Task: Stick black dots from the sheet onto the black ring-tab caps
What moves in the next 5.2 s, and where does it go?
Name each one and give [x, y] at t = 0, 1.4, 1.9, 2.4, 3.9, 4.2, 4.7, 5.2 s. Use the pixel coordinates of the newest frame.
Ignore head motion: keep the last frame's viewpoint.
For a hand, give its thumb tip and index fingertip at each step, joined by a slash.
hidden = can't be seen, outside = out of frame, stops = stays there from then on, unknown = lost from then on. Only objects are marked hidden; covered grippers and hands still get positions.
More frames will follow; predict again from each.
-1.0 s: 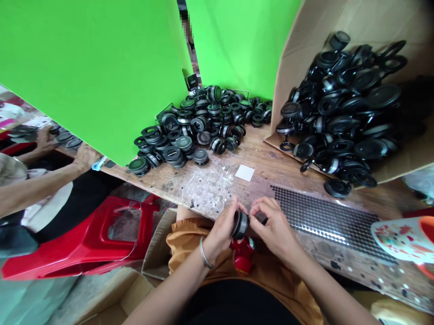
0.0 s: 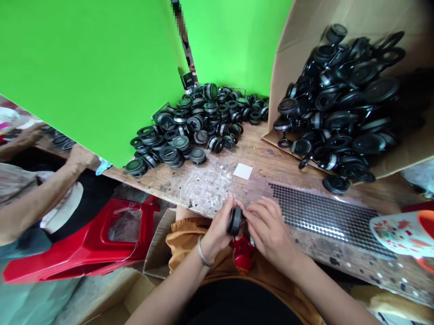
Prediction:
black ring-tab cap: [237, 221] [236, 213] [239, 216] [233, 212] hidden [225, 209] [230, 213] [228, 209]
left hand: [232, 195]/[244, 210] [224, 190]/[236, 204] [228, 194]/[239, 207] [221, 189]/[232, 201] unknown
right hand: [250, 222]/[241, 216] [256, 208]/[255, 210] [255, 210]/[253, 212] [258, 219]/[246, 206] [275, 188]/[273, 190] [263, 199]/[263, 203] [243, 222]/[240, 227] [244, 238]/[230, 219]

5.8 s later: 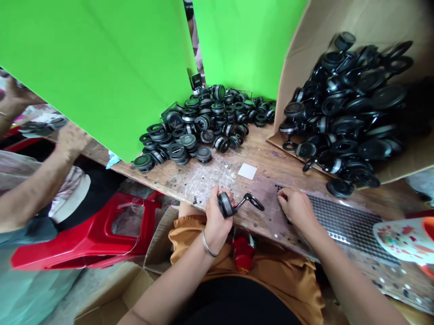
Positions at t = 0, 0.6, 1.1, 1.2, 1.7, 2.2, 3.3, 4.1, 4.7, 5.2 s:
black ring-tab cap: [231, 205] [231, 205] [238, 210] [237, 210] [238, 209] [236, 206] [221, 207] [208, 203] [199, 201] hidden
left hand: [220, 183]/[223, 195] [220, 185]/[224, 197] [224, 187]/[234, 201] [223, 189]/[235, 201] [224, 188]/[231, 200] [225, 185]/[228, 197] [226, 207]/[229, 198] [235, 213]/[230, 197] [212, 206]/[199, 192] unknown
right hand: [282, 196]/[279, 199] [279, 197]/[278, 199] [259, 204]/[257, 205] [259, 205]/[257, 206] [258, 206]/[255, 205] [267, 214]/[260, 203] [218, 200]/[224, 195] [214, 182]/[216, 176] [233, 179]/[231, 171] [295, 173]/[299, 163]

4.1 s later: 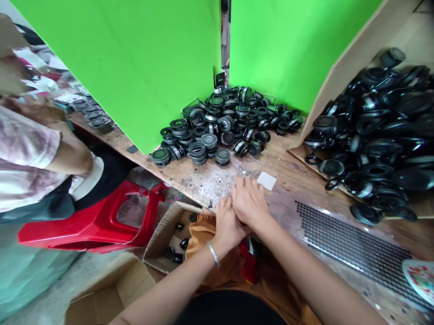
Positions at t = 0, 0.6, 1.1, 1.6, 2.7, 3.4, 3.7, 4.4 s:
black ring-tab cap: [229, 210] [220, 206] hidden hidden hidden hidden hidden hidden
black ring-tab cap: [354, 185] [354, 185] [354, 185] [342, 203] [264, 202] [272, 209] [272, 214] [271, 210]
left hand: [254, 223]/[249, 205] [233, 213]/[219, 196] unknown
right hand: [236, 188]/[238, 182] [259, 188]/[256, 179] [321, 190]/[326, 180] [351, 211]/[343, 207] [304, 209]/[301, 214] [292, 223]/[292, 227] [283, 222]/[283, 226] [307, 212]/[301, 205]

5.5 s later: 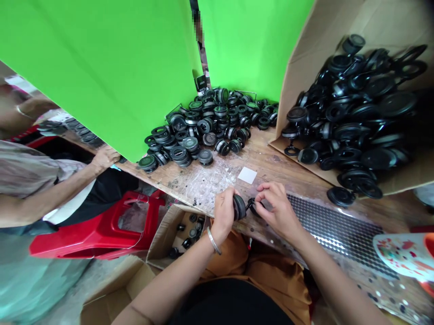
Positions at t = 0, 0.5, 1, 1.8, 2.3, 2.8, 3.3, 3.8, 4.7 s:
black ring-tab cap: [242, 207] [242, 208] [249, 210] [241, 207] [244, 212] [244, 216] [246, 213] stops
right hand: [258, 202]/[257, 204] [259, 206]/[253, 204] [267, 210]/[258, 206] [280, 196]/[277, 199] [262, 201]/[261, 205] [253, 210]/[248, 208] [280, 194]/[277, 196] [280, 193]/[278, 195] [261, 211]/[259, 211]

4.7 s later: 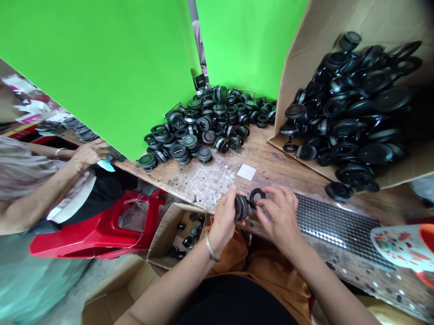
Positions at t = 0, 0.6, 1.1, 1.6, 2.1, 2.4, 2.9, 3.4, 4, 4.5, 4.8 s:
black ring-tab cap: [245, 205] [247, 209] [247, 212] [235, 204] [226, 211] [229, 209] [182, 235] hidden hidden hidden hidden
black ring-tab cap: [339, 191] [339, 191] [339, 191] [339, 191] [339, 191] [339, 191] [339, 191] [339, 190] [245, 211] [231, 209] [232, 209]
left hand: [235, 185]/[245, 197] [242, 191]/[250, 200] [237, 190]/[250, 200] [243, 217]/[236, 195] [235, 212]/[235, 200] [237, 211]/[232, 192] [191, 241]/[185, 238] [196, 233]/[189, 238] [238, 194]/[242, 206] [213, 182]/[229, 203] [213, 183]/[230, 202]
right hand: [261, 206]/[258, 206] [276, 193]/[265, 193] [269, 189]/[270, 211] [229, 175]/[234, 187] [226, 188]/[228, 188] [225, 186]/[228, 182] [338, 183]/[344, 172] [357, 186]/[358, 184] [274, 193]/[270, 194] [283, 188]/[279, 190] [283, 188]/[280, 190]

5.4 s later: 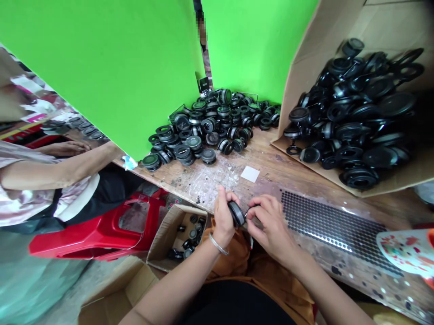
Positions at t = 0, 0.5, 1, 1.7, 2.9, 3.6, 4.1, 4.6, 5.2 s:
black ring-tab cap: [239, 213] [235, 210] [234, 208] [238, 212] [254, 213] [244, 207] [247, 215] [244, 214] [243, 216]
left hand: [221, 186]/[237, 206] [219, 185]/[231, 202] [219, 183]/[231, 200] [223, 185]/[236, 205] [262, 221]/[262, 207] [235, 186]/[246, 200] [243, 192]/[251, 208] [241, 193]/[246, 209] [243, 197]/[249, 209]
right hand: [250, 217]/[248, 220] [253, 229]/[242, 217] [285, 189]/[282, 193] [259, 203]/[259, 205] [272, 197]/[270, 200] [285, 193]/[284, 195] [256, 205]/[255, 208] [255, 214]/[246, 207] [260, 219]/[251, 213]

